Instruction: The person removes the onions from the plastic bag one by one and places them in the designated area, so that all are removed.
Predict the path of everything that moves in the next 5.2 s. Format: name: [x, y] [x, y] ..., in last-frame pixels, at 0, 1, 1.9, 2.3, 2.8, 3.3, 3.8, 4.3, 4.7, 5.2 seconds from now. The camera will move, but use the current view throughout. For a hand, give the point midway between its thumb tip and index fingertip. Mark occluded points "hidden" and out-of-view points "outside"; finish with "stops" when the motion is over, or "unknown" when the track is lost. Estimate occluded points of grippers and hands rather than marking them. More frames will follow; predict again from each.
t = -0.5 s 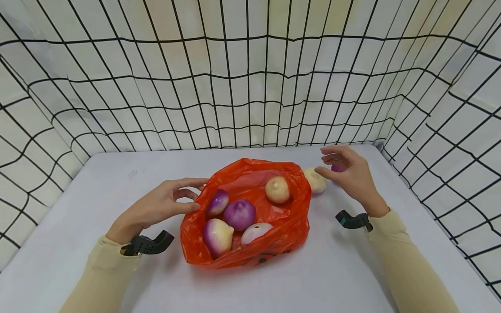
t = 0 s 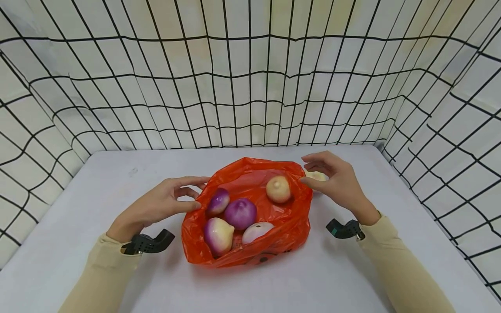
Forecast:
white and purple onion with a dark spot: [258, 235] [258, 235] [258, 235] [261, 239] [261, 241] [261, 239] [266, 224] [270, 214] [273, 203] [290, 192]
right hand: [293, 170] [255, 218] [251, 234] [251, 238] [250, 242] [251, 240] [257, 225] [258, 214] [262, 203] [282, 192]

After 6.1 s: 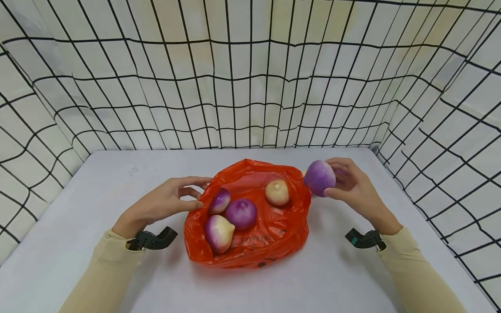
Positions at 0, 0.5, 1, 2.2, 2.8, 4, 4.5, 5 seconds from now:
white and purple onion with a dark spot: [319, 178] [332, 175] [341, 177] [344, 181] [340, 185] [336, 189] [333, 191] [333, 191]
right hand: [314, 175] [326, 173] [334, 174] [337, 179] [333, 182] [329, 188] [335, 182] [328, 180]

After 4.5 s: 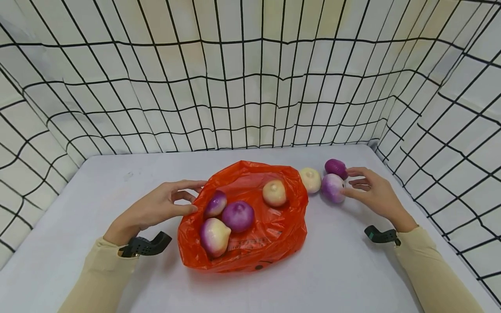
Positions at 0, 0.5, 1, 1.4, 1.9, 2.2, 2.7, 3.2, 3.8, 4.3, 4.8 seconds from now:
right hand: [333, 181] [325, 179] [313, 174] [298, 171] [277, 166] [263, 168] [240, 173] [230, 192] [227, 207] [229, 212] [230, 217]

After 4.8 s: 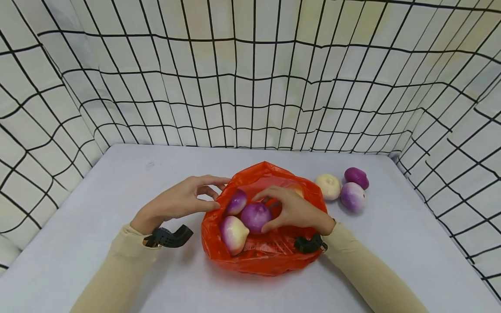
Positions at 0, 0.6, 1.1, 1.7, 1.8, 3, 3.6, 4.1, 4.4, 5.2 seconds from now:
round purple onion: [256, 218] [257, 218] [258, 214] [261, 208] [261, 208] [276, 203] [292, 197] [302, 196] [309, 195] [330, 190]
right hand: [248, 216] [248, 218] [251, 215] [253, 208] [253, 208] [268, 202] [284, 197] [296, 195] [303, 194] [323, 190]

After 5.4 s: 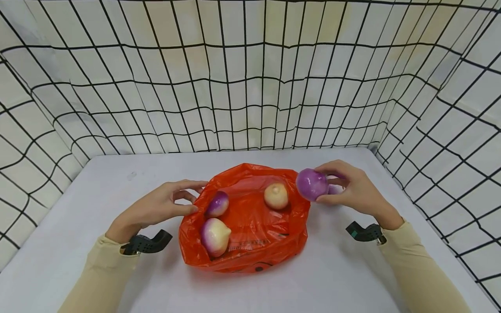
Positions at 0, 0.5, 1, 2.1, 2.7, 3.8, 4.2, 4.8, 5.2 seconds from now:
round purple onion: [312, 184] [320, 189] [325, 192] [322, 201] [321, 206] [319, 211] stops
right hand: [306, 185] [314, 189] [319, 192] [314, 202] [309, 208] [306, 213] [307, 212] [314, 207] [319, 200]

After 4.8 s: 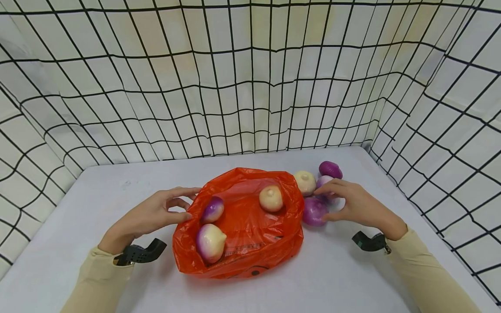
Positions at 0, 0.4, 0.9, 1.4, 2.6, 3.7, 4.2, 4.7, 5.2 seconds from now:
right hand: [309, 208] [313, 200] [309, 198] [298, 194] [260, 192] [259, 193] [260, 192] [258, 194] [254, 196]

